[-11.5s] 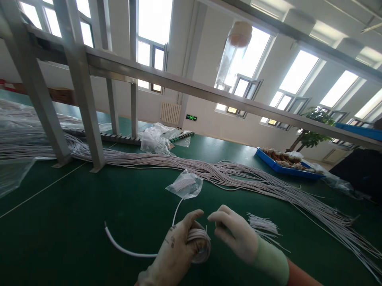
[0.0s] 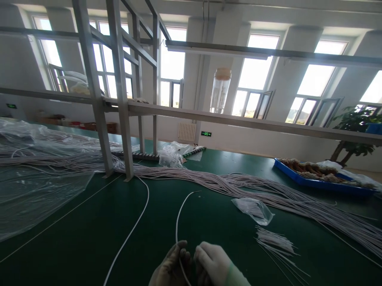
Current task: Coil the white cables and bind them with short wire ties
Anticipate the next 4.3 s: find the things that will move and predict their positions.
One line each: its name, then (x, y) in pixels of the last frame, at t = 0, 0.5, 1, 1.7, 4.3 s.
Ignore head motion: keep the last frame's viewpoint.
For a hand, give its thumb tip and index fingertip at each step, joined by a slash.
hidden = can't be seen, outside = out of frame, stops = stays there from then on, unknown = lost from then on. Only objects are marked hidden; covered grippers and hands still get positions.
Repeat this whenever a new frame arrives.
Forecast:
white cable: (178, 250) (185, 244) (191, 237) (184, 244) (186, 251)
left hand: (178, 248)/(183, 243) (183, 242)/(188, 254) (186, 234)/(192, 246) (182, 229)/(190, 228) unknown

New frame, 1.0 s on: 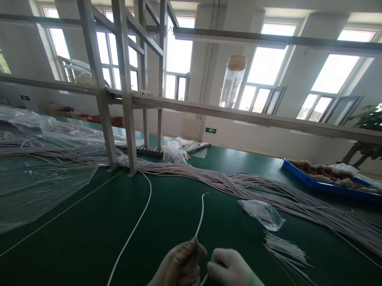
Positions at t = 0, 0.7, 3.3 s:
white cable: (196, 242) (189, 250) (192, 258)
left hand: (192, 242)/(198, 255) (187, 233)/(196, 232) unknown
right hand: (206, 261)/(210, 269) (190, 263)/(190, 277) (197, 232)/(195, 243)

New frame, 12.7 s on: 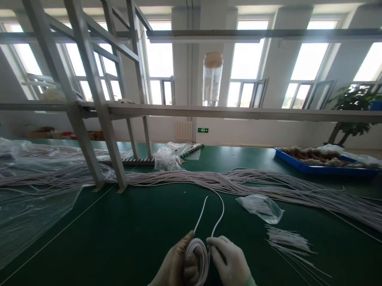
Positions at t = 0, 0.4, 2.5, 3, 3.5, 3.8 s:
white cable: (198, 259) (207, 258) (205, 260) (207, 260) (201, 255) (203, 258)
left hand: (187, 241)/(189, 235) (204, 246)/(204, 234) (209, 234)/(212, 236) (209, 236)/(208, 237) (197, 238)/(199, 234) (197, 242)/(198, 235)
right hand: (213, 249)/(204, 244) (218, 241)/(219, 221) (209, 254)/(205, 253) (209, 257)/(207, 257) (266, 255)/(260, 252) (309, 277)/(299, 271)

